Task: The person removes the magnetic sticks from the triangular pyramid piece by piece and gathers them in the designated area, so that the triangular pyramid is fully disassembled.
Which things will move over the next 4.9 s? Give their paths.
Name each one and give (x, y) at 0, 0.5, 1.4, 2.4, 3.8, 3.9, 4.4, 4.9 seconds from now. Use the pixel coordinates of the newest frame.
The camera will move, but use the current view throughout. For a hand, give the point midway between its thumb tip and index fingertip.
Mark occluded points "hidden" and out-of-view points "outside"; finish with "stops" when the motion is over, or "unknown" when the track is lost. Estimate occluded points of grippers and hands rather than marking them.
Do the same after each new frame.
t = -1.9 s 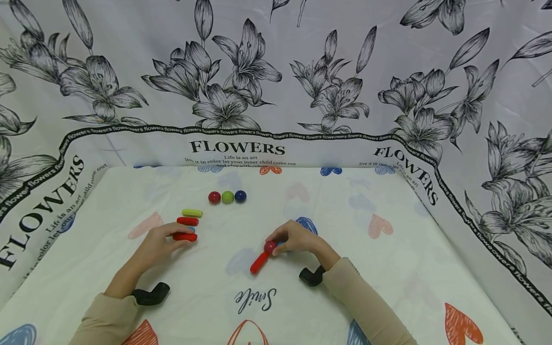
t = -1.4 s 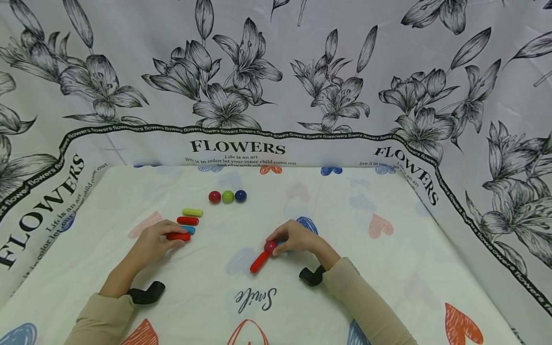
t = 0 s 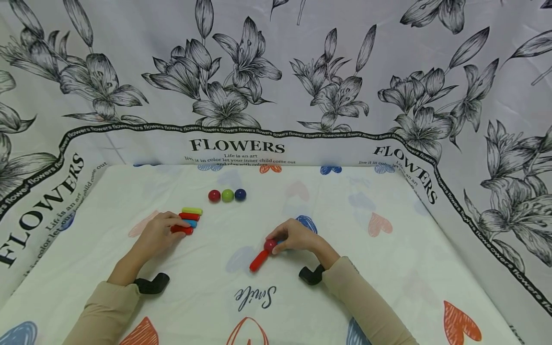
red magnetic stick: (259, 261) (259, 261) (259, 261) (256, 258) (242, 252) (239, 251) (226, 245) (217, 240)
left hand: (179, 233) (189, 233) (231, 251) (255, 260) (241, 256) (238, 254) (225, 248) (214, 243)

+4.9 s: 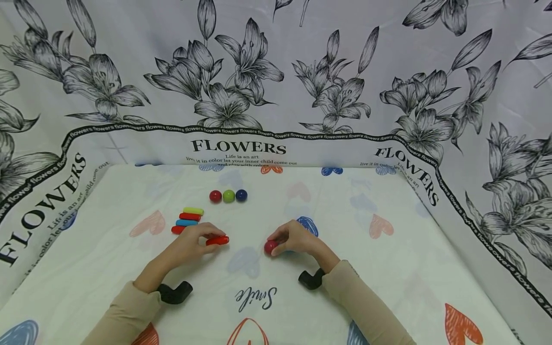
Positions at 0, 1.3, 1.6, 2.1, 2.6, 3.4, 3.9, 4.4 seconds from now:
red magnetic stick: (217, 241) (189, 236) (185, 236) (180, 236) stops
left hand: (215, 244) (185, 240) (181, 240) (175, 240) (176, 241) (201, 242) (226, 251) (246, 260)

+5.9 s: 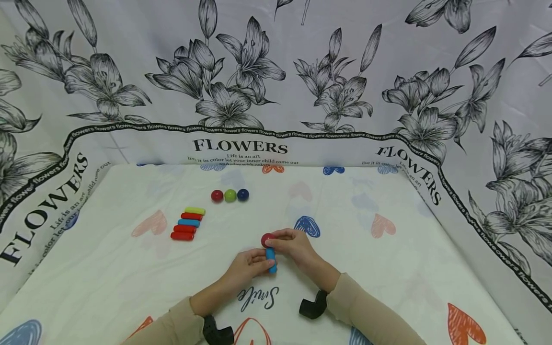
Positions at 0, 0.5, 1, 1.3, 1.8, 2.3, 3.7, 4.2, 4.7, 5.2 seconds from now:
red magnetic ball: (268, 241) (269, 242) (273, 226) (269, 218) (260, 208) (258, 202) (256, 195) stops
right hand: (261, 240) (262, 240) (267, 224) (263, 216) (255, 207) (252, 202) (250, 194) (249, 195) (250, 194) (257, 193)

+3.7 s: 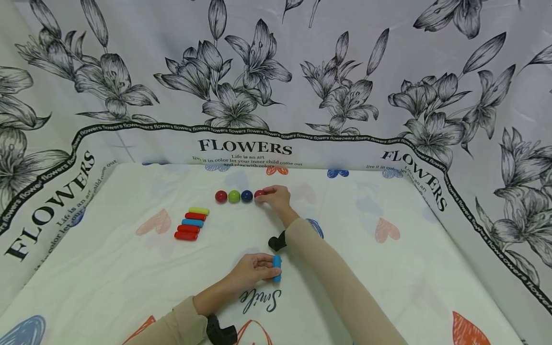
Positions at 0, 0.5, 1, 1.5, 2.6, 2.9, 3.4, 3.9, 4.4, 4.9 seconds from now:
blue magnetic stick: (277, 268) (277, 269) (276, 268) (275, 267) (236, 248) (229, 245) (214, 240) (199, 239) (185, 239) (182, 241)
left hand: (274, 267) (274, 267) (274, 267) (272, 264) (232, 250) (225, 248) (209, 243) (195, 243) (181, 243) (175, 244)
right hand: (253, 195) (253, 196) (254, 195) (261, 195) (279, 212) (281, 215) (285, 218) (284, 221) stops

